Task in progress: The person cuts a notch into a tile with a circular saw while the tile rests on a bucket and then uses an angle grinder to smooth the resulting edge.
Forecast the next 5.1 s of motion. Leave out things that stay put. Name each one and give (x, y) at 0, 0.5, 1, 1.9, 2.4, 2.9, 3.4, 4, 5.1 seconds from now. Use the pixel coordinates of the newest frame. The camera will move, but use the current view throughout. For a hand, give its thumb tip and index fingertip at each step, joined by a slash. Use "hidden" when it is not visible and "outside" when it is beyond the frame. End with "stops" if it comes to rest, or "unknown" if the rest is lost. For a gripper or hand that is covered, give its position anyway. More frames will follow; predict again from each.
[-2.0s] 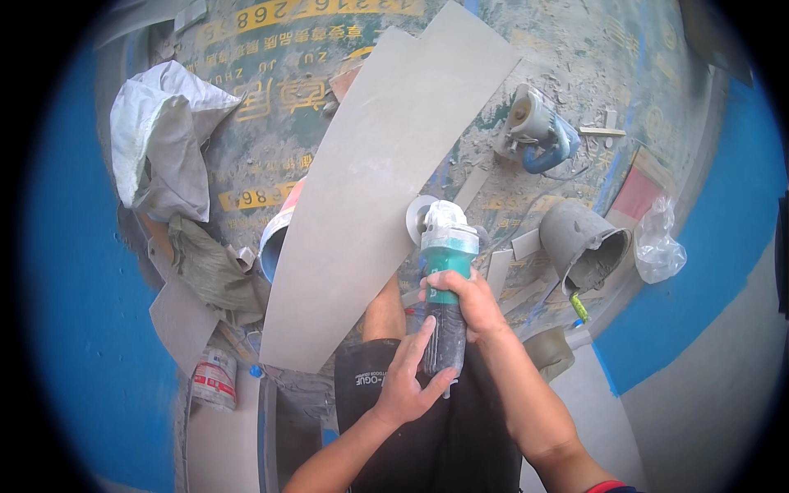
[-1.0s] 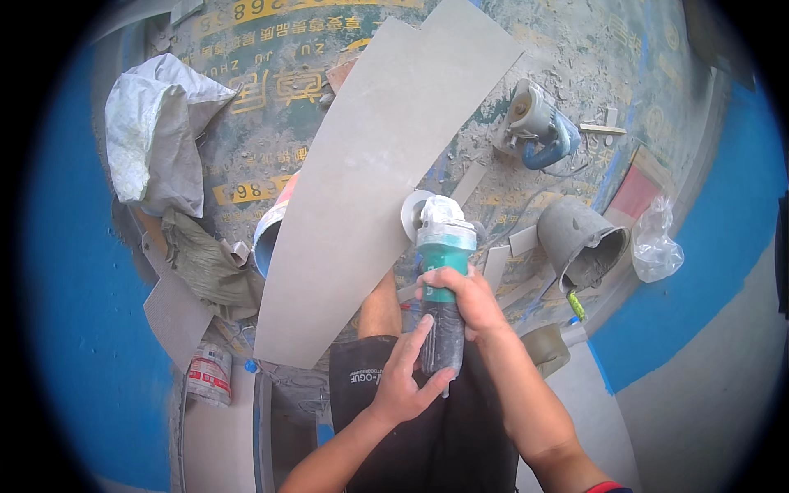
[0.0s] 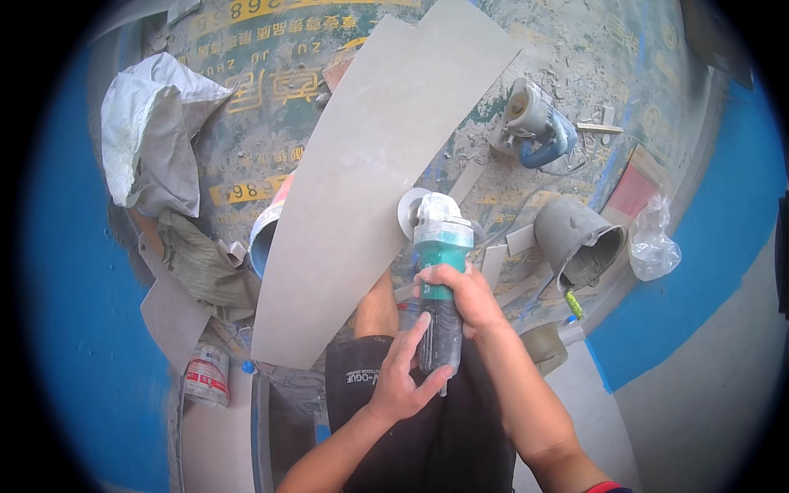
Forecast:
green and black angle grinder: (441, 271) (440, 271) (484, 293) (565, 51) (534, 31) (539, 29) (545, 40) (543, 50) (541, 30)
left hand: (449, 371)/(424, 316) (450, 371)/(425, 318) (485, 384)/(468, 330) (331, 232)/(292, 232) (331, 235)/(293, 235) stops
right hand: (431, 272)/(423, 271) (429, 274)/(422, 271) (479, 293)/(468, 291) (563, 74)/(560, 45) (533, 54)/(533, 33) (539, 50)/(541, 33) (541, 60)/(547, 42) (535, 70)/(545, 48) (533, 53)/(540, 38)

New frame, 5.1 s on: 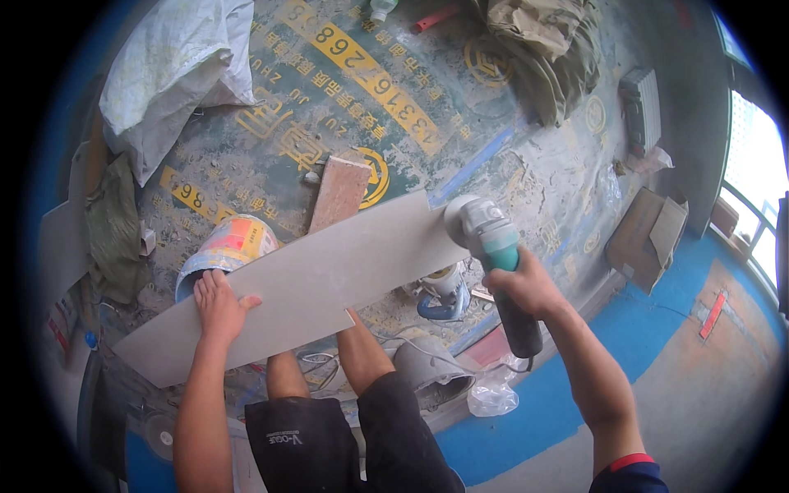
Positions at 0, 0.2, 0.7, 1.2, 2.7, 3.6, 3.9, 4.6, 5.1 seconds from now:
green and black angle grinder: (503, 261) (508, 279) (483, 258) (478, 257) (477, 256) (503, 345) (449, 401) (372, 380) (353, 356)
left hand: (253, 301)/(219, 276) (251, 301)/(220, 278) (253, 298)/(224, 276) (259, 296)/(228, 275) (264, 292)/(229, 270) (260, 293)/(227, 273) (257, 289)/(223, 268) (252, 288)/(213, 260) (258, 294)/(221, 270)
right hand: (489, 279)/(498, 260) (508, 281)/(491, 274) (500, 240)/(460, 249) (488, 231)/(453, 240) (487, 232)/(455, 241) (518, 356)/(486, 329) (447, 418)/(437, 393) (396, 376)/(367, 361) (382, 353)/(356, 336)

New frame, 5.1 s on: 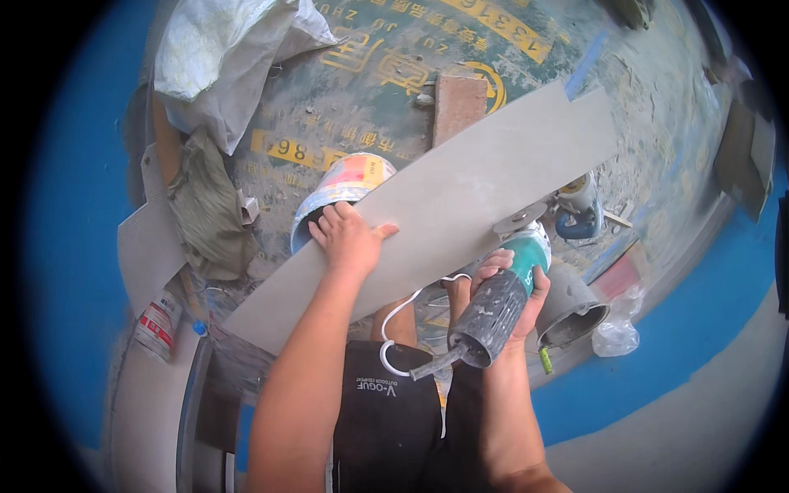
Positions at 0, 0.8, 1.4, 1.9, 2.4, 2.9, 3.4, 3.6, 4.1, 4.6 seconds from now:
green and black angle grinder: (512, 277) (507, 275) (526, 262) (554, 240) (582, 223) (605, 206) (626, 210) (626, 206) (614, 214) (573, 245)
left hand: (390, 228)/(343, 212) (392, 229)/(344, 212) (389, 230)/(341, 212) (385, 232)/(339, 213) (380, 232)/(333, 211) (371, 232)/(328, 210) (384, 233)/(339, 212) stops
right hand: (544, 270)/(514, 253) (535, 269)/(505, 253) (555, 255)/(523, 239) (581, 235)/(552, 218) (604, 219)/(575, 201) (625, 201)/(599, 185) (652, 202)/(626, 183) (652, 202)/(629, 186) (641, 209)/(617, 193) (602, 240)/(575, 225)

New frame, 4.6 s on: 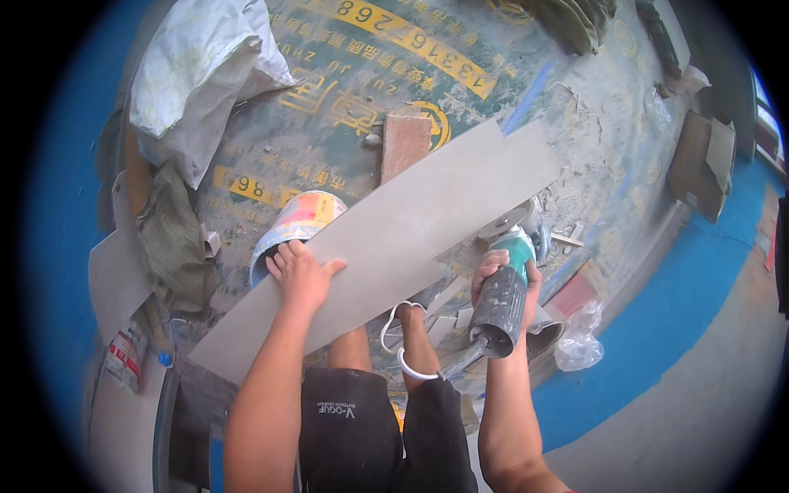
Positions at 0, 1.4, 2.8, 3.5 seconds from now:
green and black angle grinder: (508, 271) (471, 291) (494, 377) (459, 348)
left hand: (339, 267)/(298, 250) (344, 264)/(300, 248) (449, 423)/(464, 399) (447, 389)/(449, 371)
right hand: (537, 264)/(509, 253) (496, 282)/(472, 273) (501, 379)/(488, 370) (448, 355)/(454, 345)

